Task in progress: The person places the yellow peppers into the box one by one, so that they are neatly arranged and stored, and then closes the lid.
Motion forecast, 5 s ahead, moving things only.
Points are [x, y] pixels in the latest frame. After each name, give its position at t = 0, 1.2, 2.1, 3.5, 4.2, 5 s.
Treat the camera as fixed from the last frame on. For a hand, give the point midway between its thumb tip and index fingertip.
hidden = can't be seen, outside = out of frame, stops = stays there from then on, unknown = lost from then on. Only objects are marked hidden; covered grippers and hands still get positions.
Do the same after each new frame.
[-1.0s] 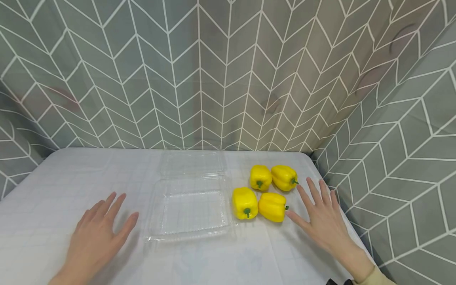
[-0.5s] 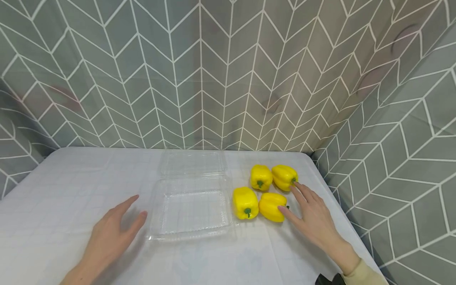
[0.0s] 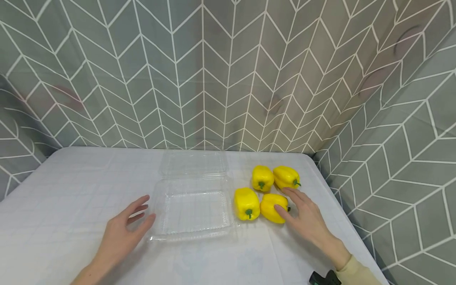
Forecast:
yellow bell pepper: [274, 208] [274, 207] [274, 207] [276, 197] [264, 190] [245, 188]
right hand: [279, 200] [273, 206] [273, 207] [276, 195] [264, 190] [243, 186]

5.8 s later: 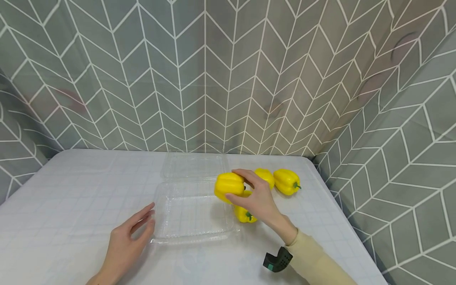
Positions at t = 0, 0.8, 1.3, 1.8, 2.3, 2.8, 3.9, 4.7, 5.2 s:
yellow bell pepper: [229, 187] [212, 192] [209, 198] stops
right hand: [227, 185] [210, 190] [205, 197] [205, 199] [205, 199] [209, 201] [211, 198] stops

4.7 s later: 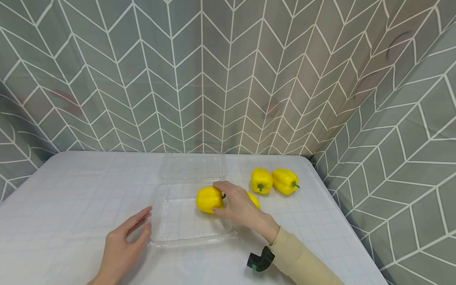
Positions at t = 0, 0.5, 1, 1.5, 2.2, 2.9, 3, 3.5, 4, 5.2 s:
yellow bell pepper: [254, 200] [254, 200] [254, 200] [254, 200] [254, 200] [254, 200] [254, 200] [254, 200] [247, 207] [247, 207]
right hand: [211, 199] [212, 198] [217, 197] [227, 197] [237, 198] [244, 201] [245, 201] [244, 203] stops

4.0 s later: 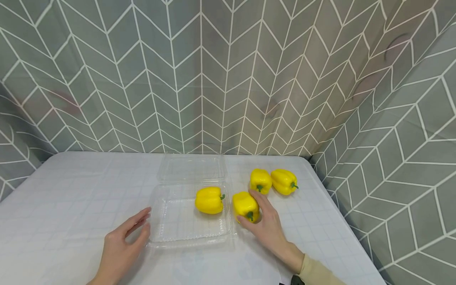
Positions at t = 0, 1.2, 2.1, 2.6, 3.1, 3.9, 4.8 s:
yellow bell pepper: [246, 207] [246, 208] [246, 207] [246, 207] [247, 205] [247, 203] [248, 197]
right hand: [243, 205] [242, 207] [243, 205] [243, 206] [245, 205] [247, 202] [249, 197]

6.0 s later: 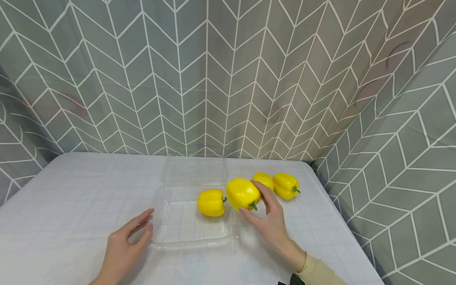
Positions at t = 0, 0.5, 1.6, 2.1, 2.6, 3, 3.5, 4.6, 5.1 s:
yellow bell pepper: [243, 195] [235, 195] [217, 198] [209, 200] [201, 202] [196, 203] [188, 204] [177, 206] [177, 207]
right hand: [245, 197] [237, 197] [219, 199] [211, 201] [204, 203] [199, 204] [191, 205] [180, 206] [179, 206]

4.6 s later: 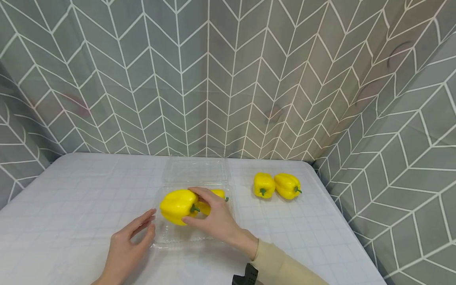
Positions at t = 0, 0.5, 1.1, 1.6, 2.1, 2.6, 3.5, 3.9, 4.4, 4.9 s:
right hand: [182, 206] [181, 206] [178, 213] [180, 210] [182, 205] [183, 204] [202, 197] [216, 194] [227, 193] [240, 193]

